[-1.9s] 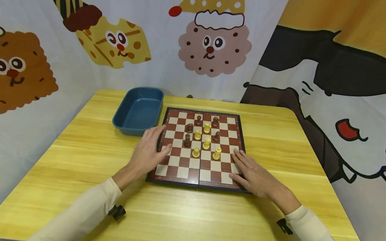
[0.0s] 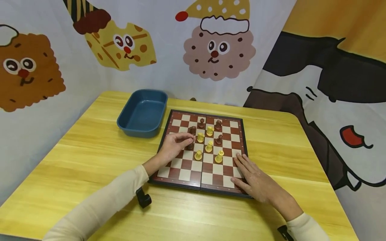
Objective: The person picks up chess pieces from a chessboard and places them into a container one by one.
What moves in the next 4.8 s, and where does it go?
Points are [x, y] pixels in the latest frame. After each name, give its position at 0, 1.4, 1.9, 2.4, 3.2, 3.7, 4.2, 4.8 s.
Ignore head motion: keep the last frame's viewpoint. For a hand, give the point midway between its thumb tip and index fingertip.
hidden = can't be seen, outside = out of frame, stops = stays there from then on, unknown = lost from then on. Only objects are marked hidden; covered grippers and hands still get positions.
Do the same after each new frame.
tall dark brown chess piece: [190, 144] [187, 135] [170, 119] [157, 113] [144, 107] [135, 114] stops
left hand: [195, 139] [190, 127] [170, 111] [157, 106] [144, 99] [139, 98] [152, 101] [178, 115]

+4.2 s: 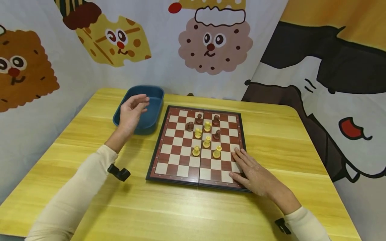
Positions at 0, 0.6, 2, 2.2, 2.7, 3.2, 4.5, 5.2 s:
dark brown chess knight: [189, 127] [189, 127] [189, 127] [189, 127] [189, 127] [188, 124] [166, 111] [137, 111]
left hand: [147, 98] [175, 111] [193, 123] [193, 123] [193, 122] [192, 119] [170, 106] [143, 97]

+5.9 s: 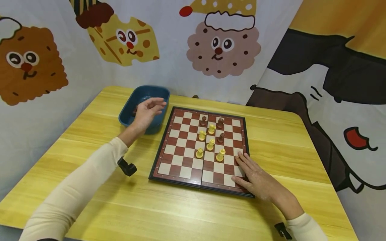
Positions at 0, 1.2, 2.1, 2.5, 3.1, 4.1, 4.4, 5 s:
short cream chess piece: [202, 136] [202, 136] [202, 135] [203, 133] [196, 130] [168, 113] [159, 109] [153, 108]
left hand: [164, 102] [199, 124] [206, 133] [207, 131] [200, 127] [171, 109] [162, 105] [155, 101]

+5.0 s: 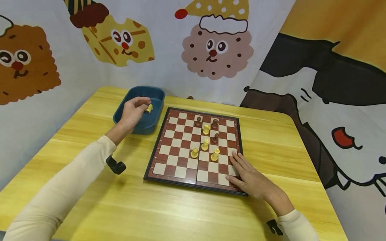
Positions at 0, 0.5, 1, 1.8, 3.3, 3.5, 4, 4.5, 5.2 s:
slender cream chess piece: [194, 153] [194, 153] [194, 153] [196, 152] [189, 142] [185, 138] [174, 128] [165, 119] hidden
left hand: [151, 102] [174, 117] [197, 152] [200, 152] [192, 140] [188, 136] [177, 125] [168, 116] [144, 107]

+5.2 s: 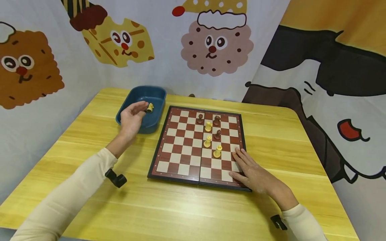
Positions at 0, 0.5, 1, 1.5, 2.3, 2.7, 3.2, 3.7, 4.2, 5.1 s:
dark brown chess pawn: [200, 119] [200, 119] [200, 119] [200, 119] [200, 120] [201, 119] [200, 113] [192, 111] [179, 105] [160, 102]
left hand: [145, 106] [152, 106] [172, 106] [194, 113] [205, 116] [206, 115] [205, 109] [196, 106] [183, 100] [162, 96]

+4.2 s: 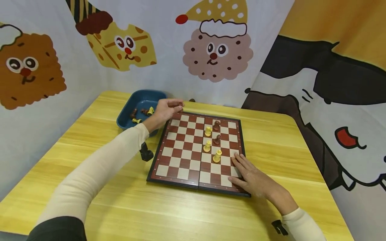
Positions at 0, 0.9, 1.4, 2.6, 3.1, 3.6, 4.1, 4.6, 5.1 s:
dark brown chess pawn: [180, 109] [161, 106] [147, 107] [154, 123] stops
left hand: [184, 104] [164, 100] [148, 100] [146, 101] [151, 103] [162, 106] [180, 113] [199, 133] [213, 138]

